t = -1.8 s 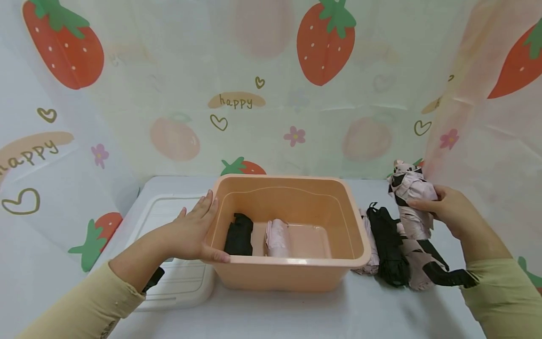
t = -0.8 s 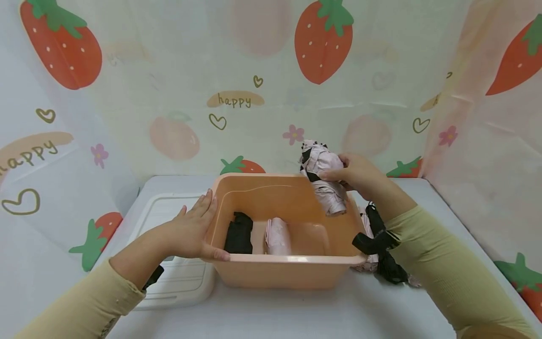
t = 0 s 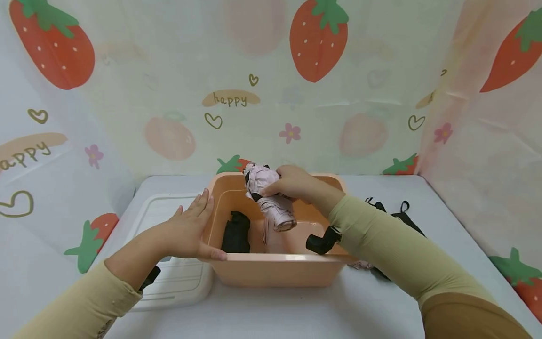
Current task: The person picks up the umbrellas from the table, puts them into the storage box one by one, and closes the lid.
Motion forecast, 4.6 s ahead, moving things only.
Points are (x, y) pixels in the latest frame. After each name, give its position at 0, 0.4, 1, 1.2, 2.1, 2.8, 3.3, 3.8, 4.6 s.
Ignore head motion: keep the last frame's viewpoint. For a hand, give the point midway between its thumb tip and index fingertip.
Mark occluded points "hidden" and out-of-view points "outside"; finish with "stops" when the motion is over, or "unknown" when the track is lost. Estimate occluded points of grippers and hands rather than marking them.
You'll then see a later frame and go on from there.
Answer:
pink and black folded umbrella: (270, 196) (265, 204) (265, 218) (262, 221) (265, 236) stops
right hand: (265, 188) (258, 198) (258, 210) (256, 210) (255, 186) (271, 172) (286, 158) (320, 140) (409, 155)

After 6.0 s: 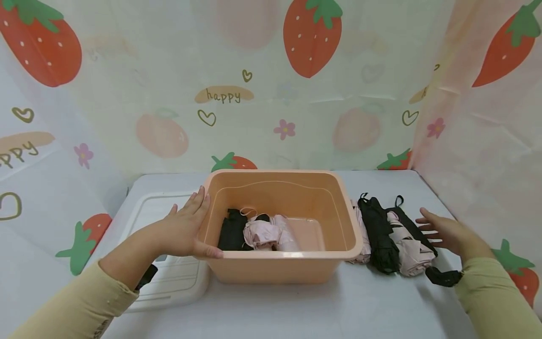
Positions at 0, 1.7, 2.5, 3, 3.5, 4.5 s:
black compact umbrella in sleeve: (413, 229) (414, 227) (419, 227) (430, 212) (399, 201) (322, 175)
right hand: (404, 213) (399, 226) (406, 224) (417, 209) unknown

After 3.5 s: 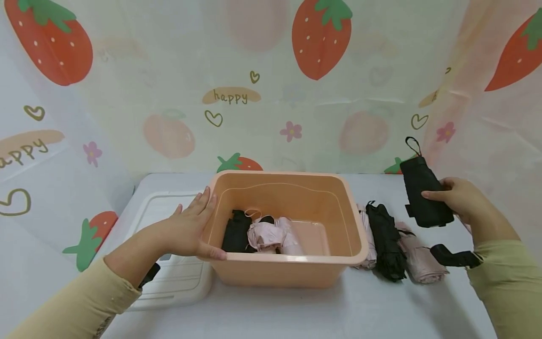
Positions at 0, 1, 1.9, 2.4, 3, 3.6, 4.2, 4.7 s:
black compact umbrella in sleeve: (407, 208) (330, 179) (303, 196) (279, 198) (252, 207) (249, 212) (237, 230) (237, 230)

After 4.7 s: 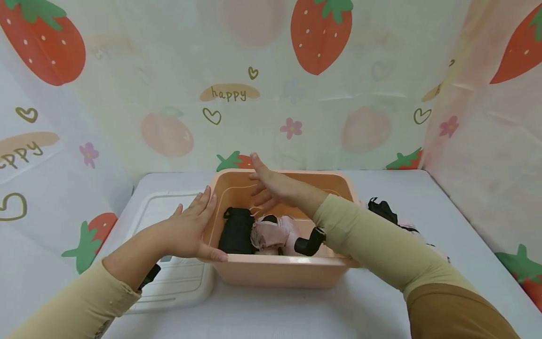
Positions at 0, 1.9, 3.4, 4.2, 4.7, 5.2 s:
right hand: (247, 167) (363, 132) (417, 208) (409, 230) (405, 239) (404, 238)

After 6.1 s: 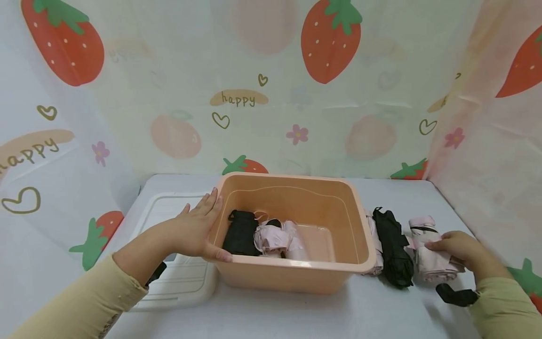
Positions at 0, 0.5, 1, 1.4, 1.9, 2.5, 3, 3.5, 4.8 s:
pink rolled umbrella with black stripe: (432, 250) (438, 214) (410, 182) (370, 168) (324, 175) (287, 199) (276, 212) (262, 233) (262, 233)
right hand: (418, 237) (420, 210) (392, 177) (356, 165) (314, 171) (280, 192) (271, 202) (267, 192) (284, 164)

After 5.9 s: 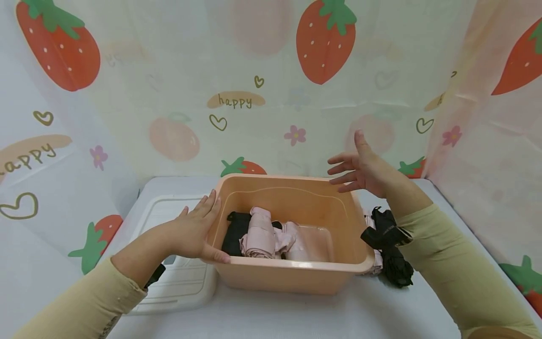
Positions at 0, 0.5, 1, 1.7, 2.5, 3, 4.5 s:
right hand: (331, 150) (372, 156) (389, 186) (394, 209) (385, 232) (382, 234) (378, 236)

